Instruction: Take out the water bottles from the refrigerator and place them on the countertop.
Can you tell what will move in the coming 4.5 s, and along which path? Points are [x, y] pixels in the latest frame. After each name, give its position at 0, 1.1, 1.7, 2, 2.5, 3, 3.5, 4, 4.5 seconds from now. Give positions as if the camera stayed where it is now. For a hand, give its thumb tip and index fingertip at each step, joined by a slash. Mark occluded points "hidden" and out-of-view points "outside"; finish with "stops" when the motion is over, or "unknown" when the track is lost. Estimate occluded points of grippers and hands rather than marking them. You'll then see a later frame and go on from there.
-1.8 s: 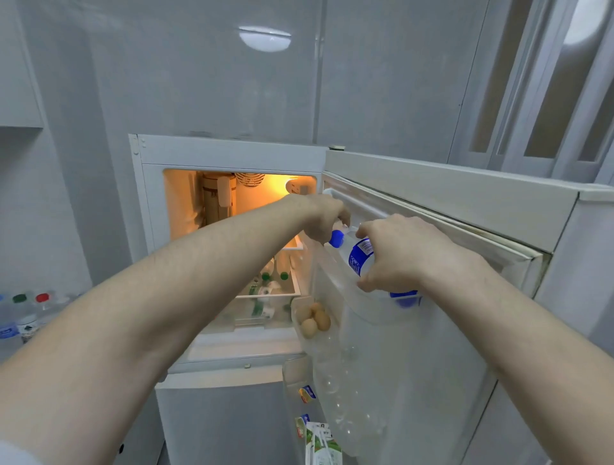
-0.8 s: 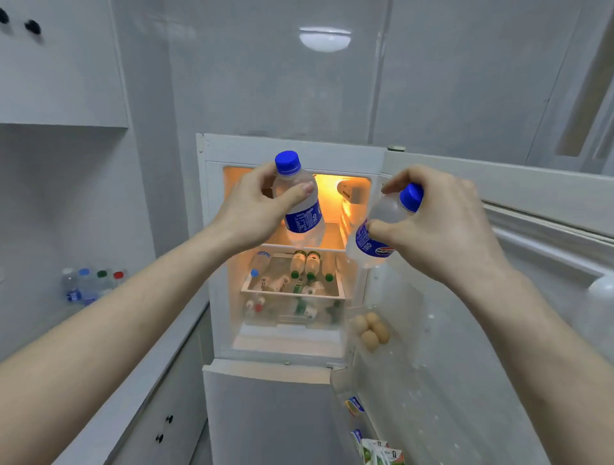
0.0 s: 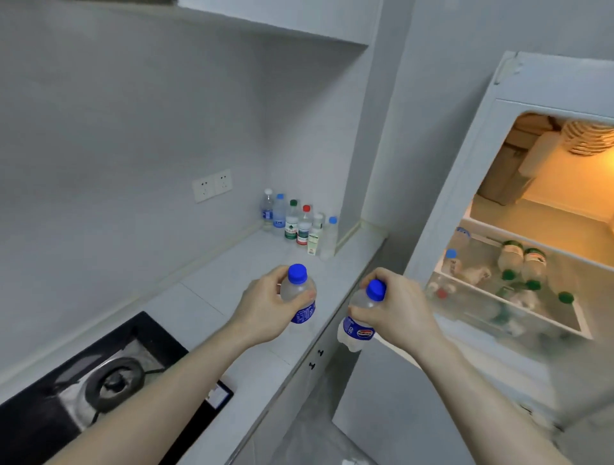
small bottle with dark blue cap and label: [300, 297] [255, 259] [258, 241] [257, 234] [252, 232] [251, 227] stops
small bottle with dark blue cap and label: [362, 318] [298, 256] [288, 245] [283, 242] [271, 238] [263, 234] stops
left hand: [312, 291]/[305, 277] [268, 240]/[256, 238] [268, 224]/[258, 224] [267, 221]/[257, 220] [260, 220]/[251, 218] [258, 215]/[251, 212] [253, 215]/[249, 209] [280, 231]/[283, 220] [348, 261]/[352, 251]
right hand: [348, 308]/[364, 291] [296, 244]/[298, 231] [286, 231]/[289, 223] [281, 230]/[283, 221] [269, 228]/[274, 219] [261, 225]/[267, 217] [263, 225]/[267, 212] [297, 246]/[300, 230] [372, 283]/[376, 265]

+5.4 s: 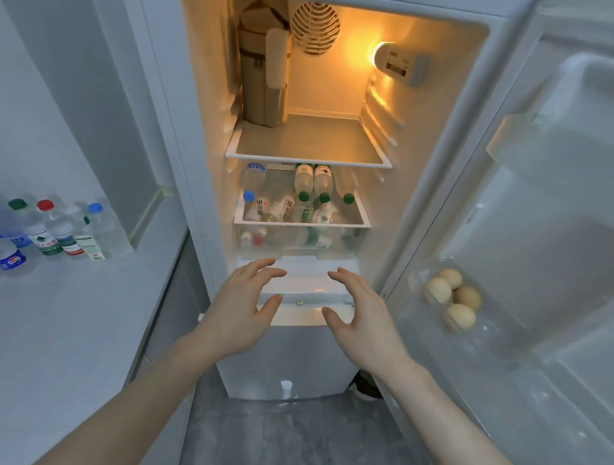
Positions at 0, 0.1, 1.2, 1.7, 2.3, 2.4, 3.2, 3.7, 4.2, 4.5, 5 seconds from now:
water bottle with light blue cap and label: [252, 181] [252, 181] [252, 181] [253, 183] [260, 187] [263, 187] [252, 241] [143, 426] outside outside outside
water bottle with green cap and green-white label: [304, 181] [304, 181] [304, 181] [305, 188] [302, 192] [303, 193] [286, 209] [204, 329] [74, 391] [35, 359] [27, 295]
left hand: [277, 292]/[284, 270] [284, 283]/[291, 262] [272, 198]/[266, 187] [268, 203]/[260, 194] [270, 212]/[271, 203] [268, 214]/[271, 206] [240, 227]/[241, 221] [108, 399]/[112, 391] outside outside outside
right hand: [328, 310]/[329, 273] [336, 298]/[338, 262] [301, 205]/[306, 189] [293, 198]/[300, 182] [296, 210]/[297, 199] [299, 214]/[298, 203] [278, 198]/[282, 189] [189, 312]/[187, 309] [12, 378]/[17, 373] outside outside

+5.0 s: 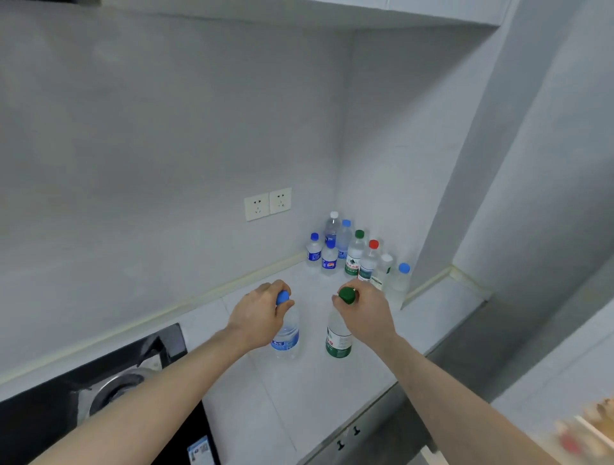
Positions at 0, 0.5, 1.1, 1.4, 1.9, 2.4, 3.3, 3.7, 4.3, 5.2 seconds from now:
water bottle with light blue cap and label: [286, 327] [323, 282] [337, 270] [339, 269] [340, 267] stops
water bottle with green cap and green-white label: [340, 326] [357, 292] [355, 282] [353, 278] stops
left hand: [289, 298]/[285, 296] [327, 259]/[323, 257] [341, 250]/[338, 248] [344, 247]/[342, 246] [345, 244]/[343, 242] [342, 258]/[348, 247] outside/[511, 448] outside outside outside
right hand: [337, 297]/[342, 298] [356, 267]/[361, 269] [355, 260]/[360, 260] [353, 257]/[361, 257] [353, 255]/[361, 254] [365, 276]/[372, 264] outside outside outside outside

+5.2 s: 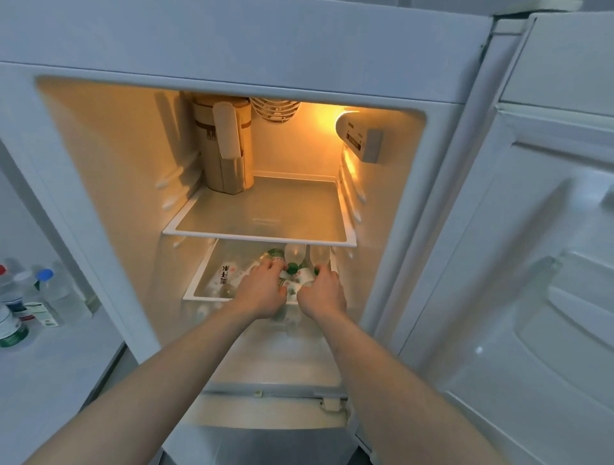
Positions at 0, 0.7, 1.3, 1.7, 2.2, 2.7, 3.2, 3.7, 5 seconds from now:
water bottle with green cap and green-white label: [295, 257] [294, 266] [291, 266] [290, 267] [277, 359] outside outside outside outside
unlabeled clear bottle with green cap: [320, 259] [321, 269] [322, 269] [317, 267] [305, 320] outside outside outside outside
left hand: [286, 283]/[286, 266] [295, 276]/[298, 264] [292, 286]/[290, 276] [288, 279]/[285, 269] [275, 375]/[265, 366] outside unknown
right hand: [304, 287]/[315, 268] [313, 281]/[315, 262] [309, 289]/[315, 278] [307, 283]/[311, 279] [312, 312]/[315, 302] outside outside outside outside

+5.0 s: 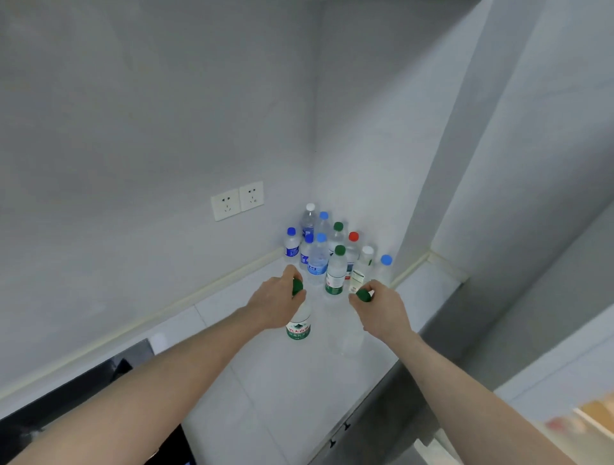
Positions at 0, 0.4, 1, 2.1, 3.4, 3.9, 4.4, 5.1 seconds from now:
water bottle with green cap and green-white label: [298, 314] [339, 294] [351, 288] [346, 282] stops
unlabeled clear bottle with green cap: [354, 326] [376, 304] [374, 296] [369, 299] stops
left hand: [303, 289]/[296, 283] [345, 272]/[339, 268] [359, 266]/[354, 262] [368, 303]/[385, 288] outside outside outside [606, 441]/[613, 432]
right hand: [352, 294]/[358, 298] [378, 277]/[382, 281] [378, 269]/[385, 275] [412, 325]/[416, 304] outside outside outside outside

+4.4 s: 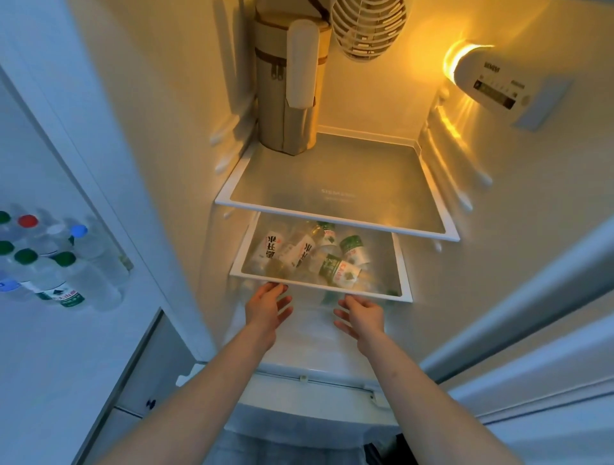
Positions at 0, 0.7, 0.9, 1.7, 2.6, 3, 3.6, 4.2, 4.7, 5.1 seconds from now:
white-framed glass fridge shelf: [323, 257] [324, 254] [323, 255] [322, 254] [325, 242] [325, 249] [325, 252] [330, 237] [329, 246] [328, 242]
clear plastic fridge drawer: [317, 304] [317, 304] [317, 304] [317, 304] [318, 310] [317, 318] [314, 331] [314, 335] [313, 343] [311, 339]
left hand: [282, 286]/[282, 281] [270, 287]/[276, 278] [276, 284]/[275, 277] [281, 283]/[279, 287] [301, 284]/[308, 298] [296, 295]/[306, 308] [290, 317]/[297, 327] [290, 320]/[297, 330] [294, 312]/[298, 333] [275, 263]/[265, 252]
right hand: [346, 296]/[345, 300] [351, 291]/[359, 288] [348, 301]/[355, 293] [351, 299]/[355, 292] [359, 263]/[354, 266] [355, 275]/[353, 275] [348, 282]/[345, 281] [362, 255]/[357, 254] [358, 269]/[355, 268] [360, 261]/[358, 260]

